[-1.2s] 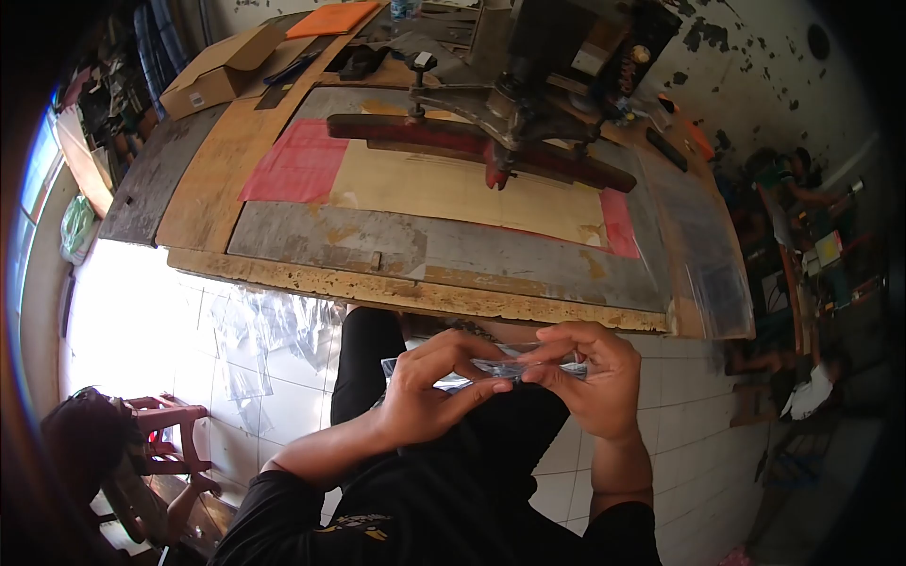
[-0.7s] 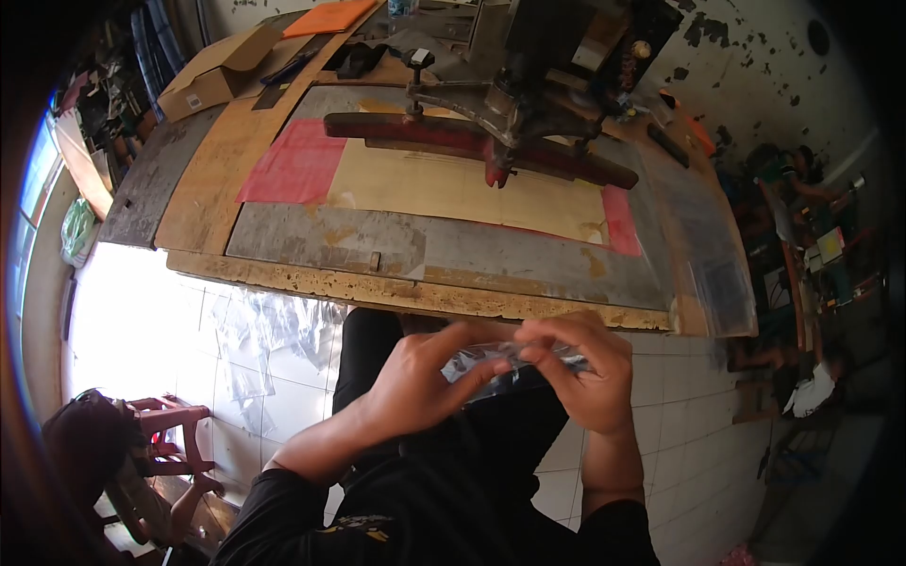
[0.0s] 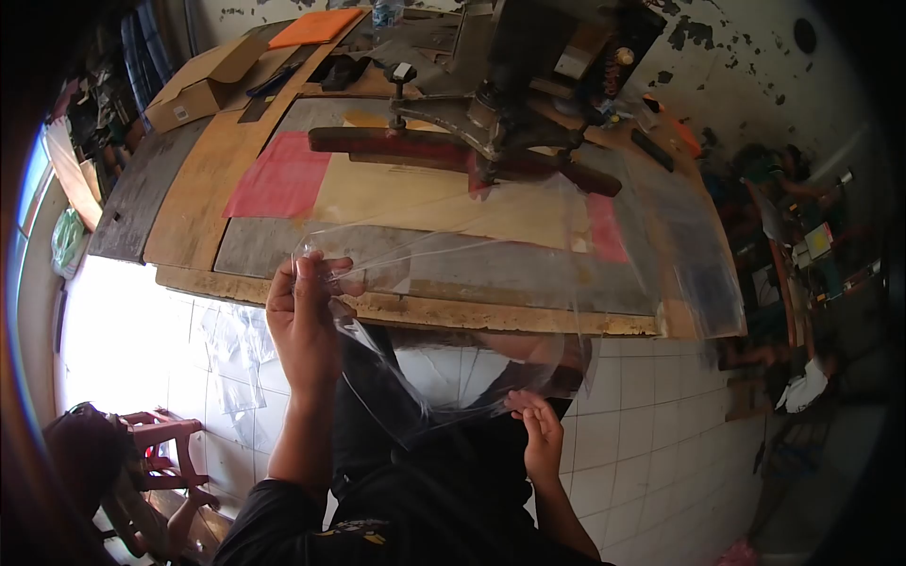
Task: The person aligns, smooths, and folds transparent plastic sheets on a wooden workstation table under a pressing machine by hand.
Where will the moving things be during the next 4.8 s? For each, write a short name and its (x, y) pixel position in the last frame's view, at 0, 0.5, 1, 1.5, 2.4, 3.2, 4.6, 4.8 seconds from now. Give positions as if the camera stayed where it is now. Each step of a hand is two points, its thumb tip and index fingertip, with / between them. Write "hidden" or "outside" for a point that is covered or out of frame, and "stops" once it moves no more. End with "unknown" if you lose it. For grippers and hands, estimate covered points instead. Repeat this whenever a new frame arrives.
transparent plastic sheet: (460, 314) (496, 369) (566, 402) (561, 390) (564, 399) (561, 391) (569, 386) (572, 385)
left hand: (300, 263)/(320, 256) (331, 272)/(357, 252) (429, 362)/(458, 310) (489, 356)/(472, 293) (494, 363)/(485, 326) (519, 334)/(515, 321) (525, 320)/(522, 309) (524, 318)/(522, 310)
right hand: (532, 408)/(523, 397) (579, 425)/(581, 432) (607, 395)/(547, 336) (627, 378)/(570, 324) (644, 383)/(602, 330) (628, 364)/(576, 309) (625, 360)/(577, 313) (622, 359)/(574, 315)

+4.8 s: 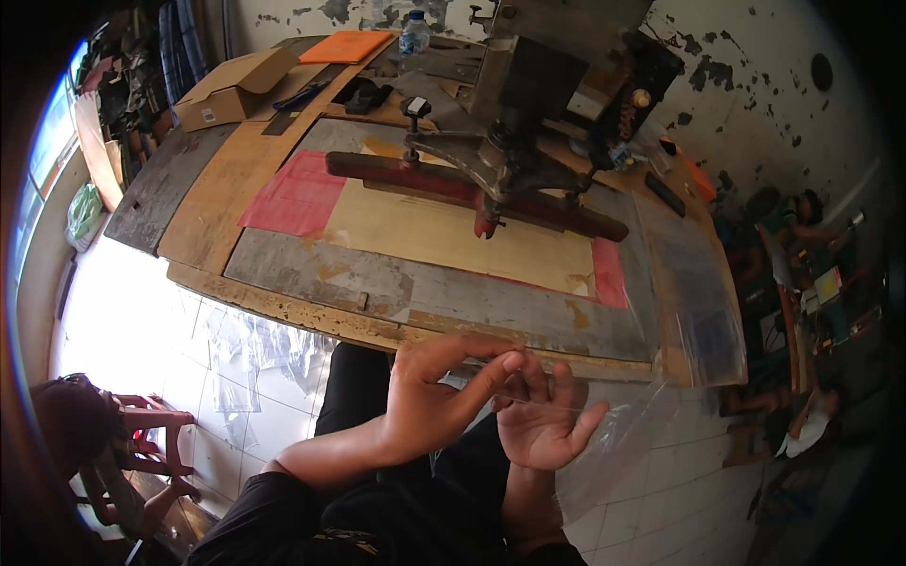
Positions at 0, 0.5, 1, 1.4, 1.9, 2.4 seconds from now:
transparent plastic sheet: (552, 427) (488, 372) (468, 369) (462, 399) (482, 401) (464, 398)
left hand: (509, 359)/(508, 351) (404, 256)/(409, 263) (381, 267)/(384, 269) (430, 367)/(421, 307) (454, 340)/(454, 330) (434, 324)/(439, 323)
right hand: (608, 405)/(561, 359) (509, 433)/(469, 416) (605, 462)/(616, 418) (585, 363)/(583, 358) (614, 358)/(609, 356) (577, 353)/(584, 347)

